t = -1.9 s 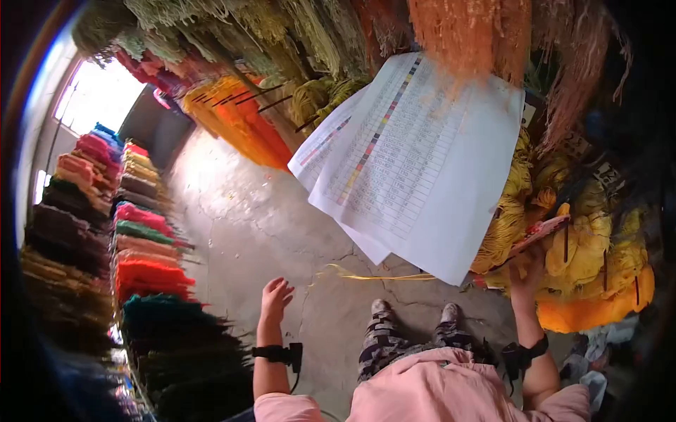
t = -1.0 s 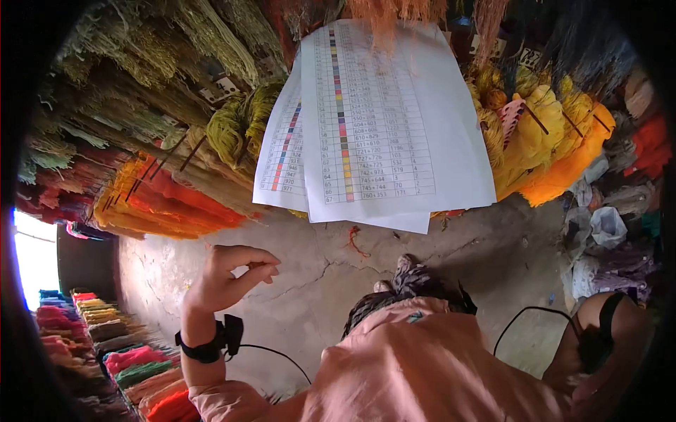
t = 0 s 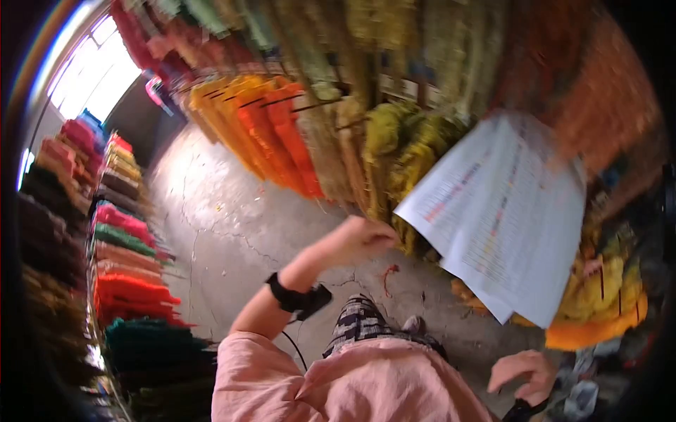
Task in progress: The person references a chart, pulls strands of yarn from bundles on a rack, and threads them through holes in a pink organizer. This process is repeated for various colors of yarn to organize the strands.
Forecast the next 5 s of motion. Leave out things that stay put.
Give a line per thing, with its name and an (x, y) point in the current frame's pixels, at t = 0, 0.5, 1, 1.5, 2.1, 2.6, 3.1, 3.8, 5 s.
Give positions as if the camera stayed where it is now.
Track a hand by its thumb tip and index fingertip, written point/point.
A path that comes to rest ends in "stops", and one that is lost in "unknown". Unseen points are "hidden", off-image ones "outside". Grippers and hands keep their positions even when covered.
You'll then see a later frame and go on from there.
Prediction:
golden-orange yarn skein: hidden (253, 114) (253, 114) (253, 114) (251, 109) (246, 112) (241, 111) (241, 111) (212, 128)
left hand: (389, 245)/(394, 240) (266, 171)/(268, 168) (258, 134)/(249, 121) (241, 129)/(229, 118) (234, 120)/(232, 112) (227, 123)/(225, 121) (231, 122)/(230, 119) (231, 126)/(232, 126) (213, 173)/(216, 172)
right hand: (514, 397)/(499, 380) (305, 242)/(303, 238) (251, 171)/(252, 172) (226, 129)/(225, 127) (243, 118)/(250, 103) (244, 104)/(249, 103) (244, 102)/(247, 104) (238, 109)/(248, 104) (215, 159)/(219, 152)

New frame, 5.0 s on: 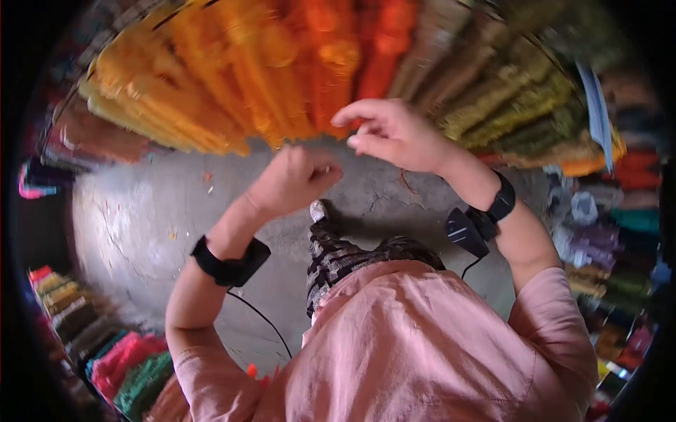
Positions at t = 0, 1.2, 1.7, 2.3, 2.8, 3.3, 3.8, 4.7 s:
pink yarn organizer card: hidden (572, 124) (572, 124) (572, 124) (572, 114) (565, 111) (575, 120) (578, 123)
golden-orange yarn strand: hidden (605, 214) (606, 198) (612, 184) (586, 139) (577, 126) stops
left hand: (332, 176)/(331, 172) (600, 224)/(600, 217) (617, 194)/(616, 193) (614, 182)/(612, 181) (568, 128)/(567, 123) (562, 128)/(559, 124) (572, 132)/(571, 131) (575, 131)/(571, 126)
right hand: (354, 141)/(341, 121) (610, 216)/(608, 216) (598, 205)/(595, 205) (611, 188)/(611, 184) (588, 141)/(586, 139) (579, 130)/(578, 127) stops

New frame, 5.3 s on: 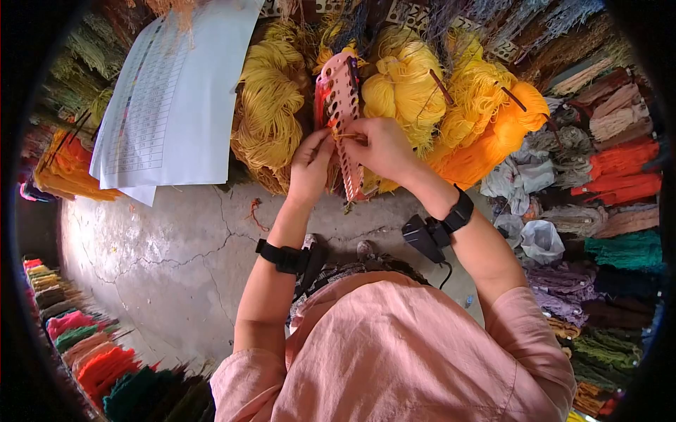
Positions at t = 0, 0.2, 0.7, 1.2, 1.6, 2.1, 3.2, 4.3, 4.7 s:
pink yarn organizer card: (343, 120) (345, 121) (348, 115) (348, 115) (348, 115) (349, 118) (344, 115) (327, 111) (320, 192)
golden-orange yarn strand: (340, 135) (337, 133) (347, 149) (345, 154) (346, 154) (350, 130) (331, 141) (279, 191) (266, 254)
left hand: (329, 140)/(332, 131) (327, 137)/(331, 130) (338, 159)/(337, 147) (335, 155)/(341, 148) (336, 152)/(342, 150) (340, 142)/(344, 137) (316, 156)/(320, 152) (253, 222)/(262, 227) (231, 256)/(238, 269)
right hand: (346, 139)/(349, 133) (347, 136)/(351, 138) (357, 143)/(351, 146) (351, 156)/(348, 158) (356, 160)/(355, 153) (370, 135)/(366, 126) (367, 142)/(366, 141) (336, 141)/(345, 124) (331, 161)/(328, 145)

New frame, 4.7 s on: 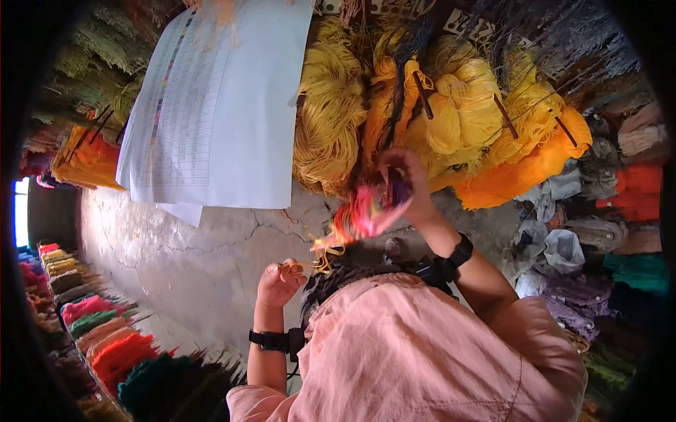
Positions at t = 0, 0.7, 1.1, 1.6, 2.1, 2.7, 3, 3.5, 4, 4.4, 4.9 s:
pink yarn organizer card: (378, 211) (408, 263) (489, 329) (465, 364) (449, 376) outside outside outside outside outside outside
golden-orange yarn strand: (312, 264) (303, 267) (384, 277) hidden hidden hidden hidden hidden hidden hidden hidden
left hand: (275, 265)/(282, 278) (243, 248)/(244, 265) (261, 259)/(260, 248) (449, 365)/(446, 365) (424, 386)/(430, 382) outside outside outside outside outside (39, 242)/(45, 220)
right hand: (386, 176)/(384, 160) (476, 205)/(468, 211) (539, 268)/(531, 276) (514, 310)/(511, 300) (478, 392)/(488, 395) outside unknown

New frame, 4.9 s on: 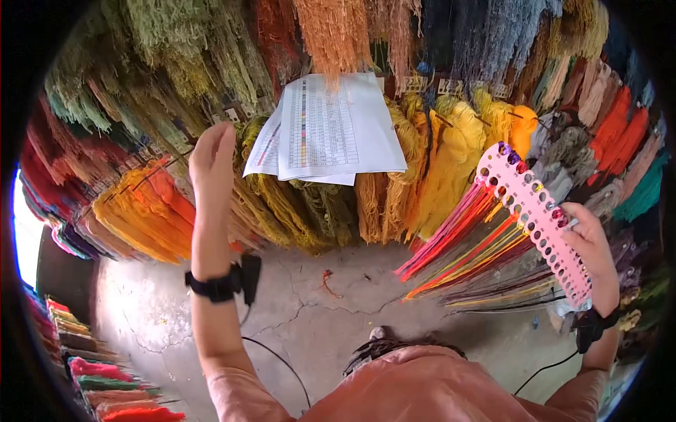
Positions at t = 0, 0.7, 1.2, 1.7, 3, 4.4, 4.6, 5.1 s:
pink yarn organizer card: (539, 216) (538, 273) (514, 250) (527, 257) (503, 321) (504, 324) (505, 321) (325, 273)
printed color chart sheets: (327, 129) (311, 137) (316, 159) (338, 232) (447, 269) (422, 279) (420, 273) (217, 282)
left hand: (227, 130)/(229, 129) (272, 121)/(269, 127) (268, 145)/(260, 140) (288, 249)/(285, 248) (418, 333)/(417, 315) (420, 348)/(419, 341) (421, 347)/(420, 340) (233, 358)/(229, 353)
right hand: (565, 235)/(563, 205) (548, 289)/(551, 267) (528, 262)/(527, 240) (530, 266)/(522, 260) (495, 268)/(490, 264) (478, 274)/(471, 272) (478, 272)/(472, 269) (366, 265)/(362, 261)

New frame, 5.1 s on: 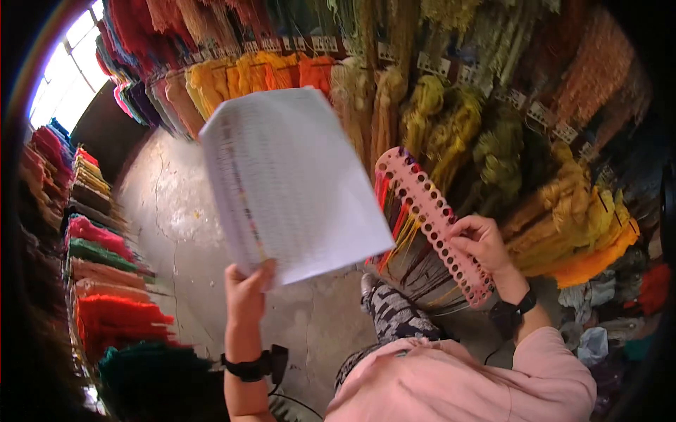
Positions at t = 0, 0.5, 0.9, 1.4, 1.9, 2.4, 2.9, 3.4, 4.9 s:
pink yarn organizer card: (433, 222) (304, 84) (300, 82) (311, 83) (255, 70) stops
printed color chart sheets: (294, 185) (208, 55) (239, 42) (238, 54) stops
left hand: (268, 267)/(267, 260) (181, 88)/(179, 86) (212, 62)/(215, 63) (213, 91)/(217, 94) (244, 110)/(245, 100) (248, 102)/(244, 99) (237, 107)/(236, 104) (233, 98)/(231, 94) (236, 103)/(238, 102)
right hand: (454, 240)/(453, 234) (332, 125)/(340, 124) (324, 110)/(329, 112) (328, 116)/(329, 104) (245, 88)/(251, 77) (247, 78)/(251, 77) (247, 86)/(248, 82) (254, 83)/(253, 83) (237, 84)/(241, 83)

